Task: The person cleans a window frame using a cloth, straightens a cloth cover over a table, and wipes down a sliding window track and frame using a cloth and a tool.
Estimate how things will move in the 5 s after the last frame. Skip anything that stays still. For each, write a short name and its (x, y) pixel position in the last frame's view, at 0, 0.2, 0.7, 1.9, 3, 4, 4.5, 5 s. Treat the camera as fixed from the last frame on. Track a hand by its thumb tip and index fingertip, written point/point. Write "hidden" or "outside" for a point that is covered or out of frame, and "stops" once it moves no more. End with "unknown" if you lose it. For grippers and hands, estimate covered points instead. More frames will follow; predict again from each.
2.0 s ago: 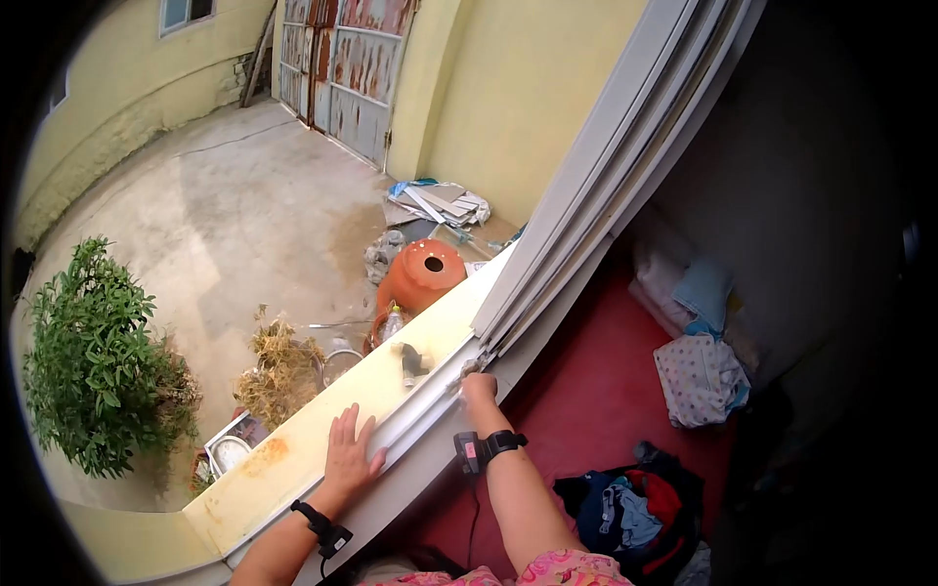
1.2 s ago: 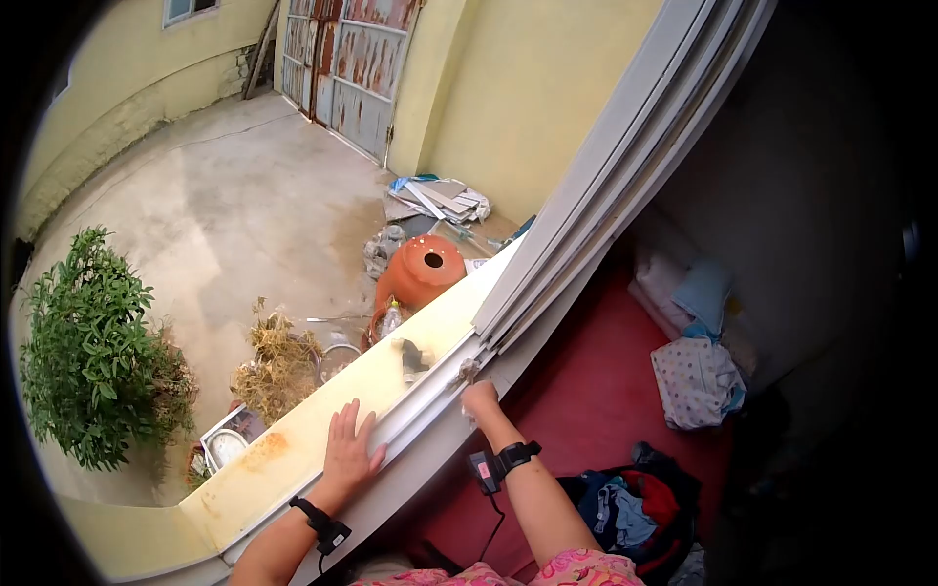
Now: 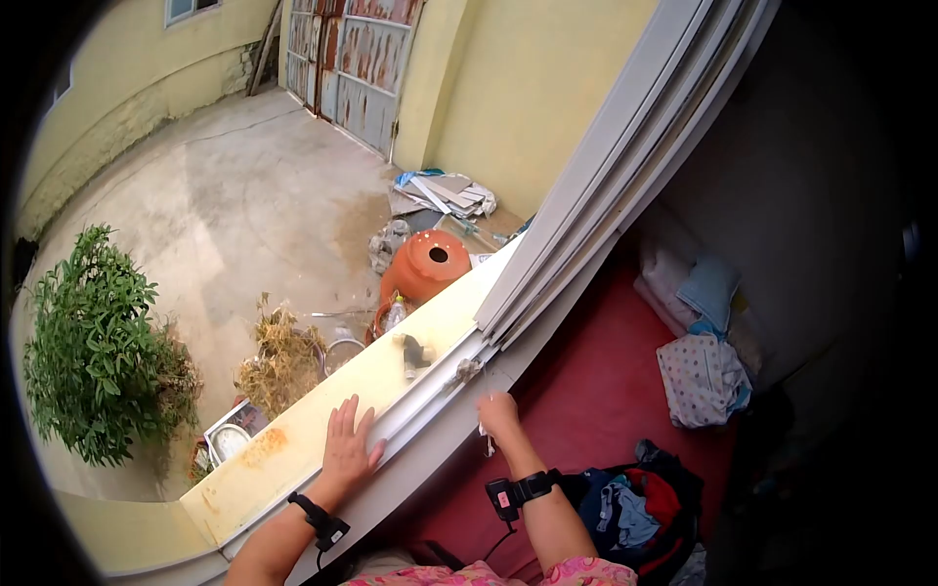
small dirty gray cloth: (467, 371) (466, 369) (466, 361) (478, 347) stops
thin metal screwdriver-like tool: (487, 410) (477, 419) (467, 399) (474, 375) (495, 407) (563, 522) stops
right hand: (478, 407)/(475, 407) (467, 416)/(463, 417) (465, 390)/(463, 396) (465, 375)/(463, 375) (487, 411)/(487, 412) (558, 523)/(553, 529) stops

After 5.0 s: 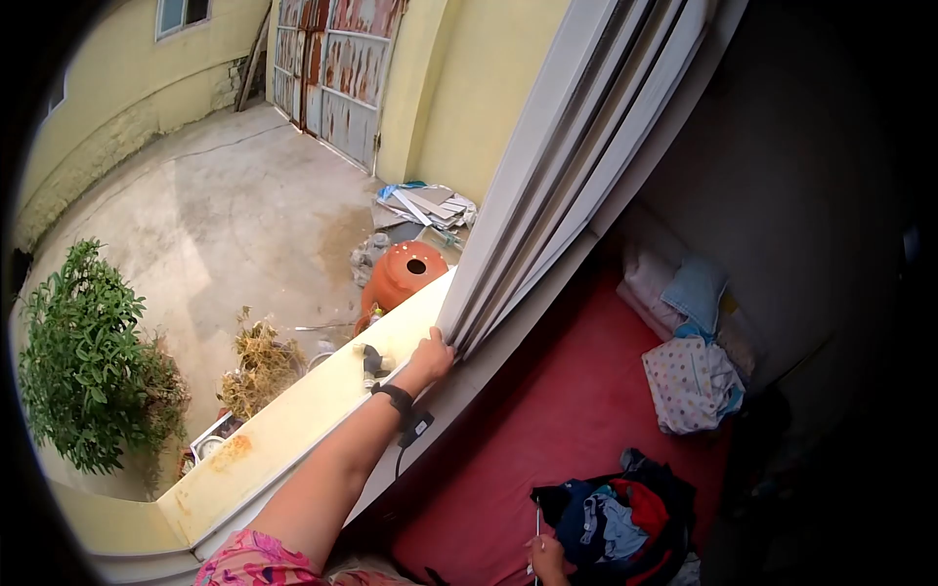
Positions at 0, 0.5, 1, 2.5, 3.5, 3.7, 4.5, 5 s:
small dirty gray cloth: (436, 356) (435, 356) (437, 345) (438, 348) (376, 399) (345, 427) (343, 428) (341, 481)
thin metal screwdriver-like tool: (538, 535) (535, 535) (539, 537) (549, 544) (540, 542) (536, 531) (525, 519) (528, 521)
left hand: (449, 346)/(436, 335) (427, 374)/(426, 364) (431, 356)/(435, 343) (433, 357)/(443, 350) (364, 412)/(368, 404) (333, 440)/(336, 433) (332, 447)/(339, 439) (306, 471)/(305, 467)
right hand: (531, 536)/(525, 543) (533, 541)/(526, 548) (534, 543)/(528, 545) (541, 554)/(534, 559) (536, 542)/(530, 548) (532, 538)/(527, 545) (523, 522)/(521, 529) (524, 527)/(522, 535)

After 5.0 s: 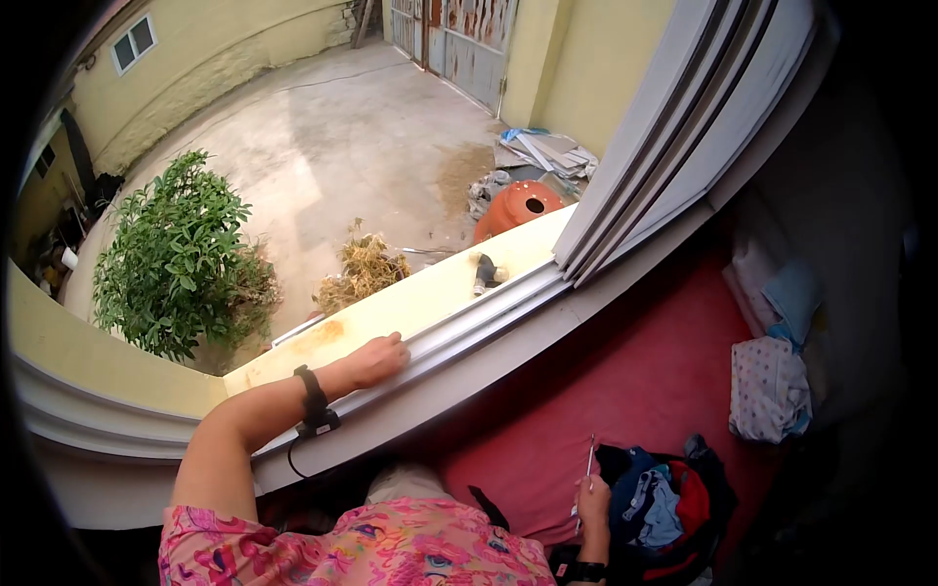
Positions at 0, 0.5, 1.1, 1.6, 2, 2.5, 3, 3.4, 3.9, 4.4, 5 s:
small dirty gray cloth: (426, 381) (408, 436) (389, 365) (484, 312) (556, 271) (514, 307) (469, 345) (410, 377) (395, 380) (294, 431) hidden
thin metal screwdriver-like tool: (589, 472) (567, 450) (580, 459) (584, 470) (592, 497) (597, 512) (589, 498) (577, 470) (593, 488) (569, 455) (553, 447)
left hand: (394, 365)/(393, 362) (405, 434)/(413, 430) (384, 363)/(381, 365) (474, 324)/(471, 322) (553, 284)/(554, 280) (557, 291)/(552, 289) (461, 345)/(465, 341) (409, 378)/(403, 375) (389, 382)/(385, 379) (287, 436)/(294, 426) (329, 421)/(328, 420)
right hand: (584, 476)/(579, 484) (565, 456)/(563, 463) (578, 464)/(574, 471) (582, 474)/(577, 480) (587, 505)/(579, 511) (592, 517)/(584, 522) (584, 503)/(576, 508) (574, 475)/(567, 482) (589, 493)/(582, 500) (567, 462)/(564, 469) (552, 456)/(550, 464)

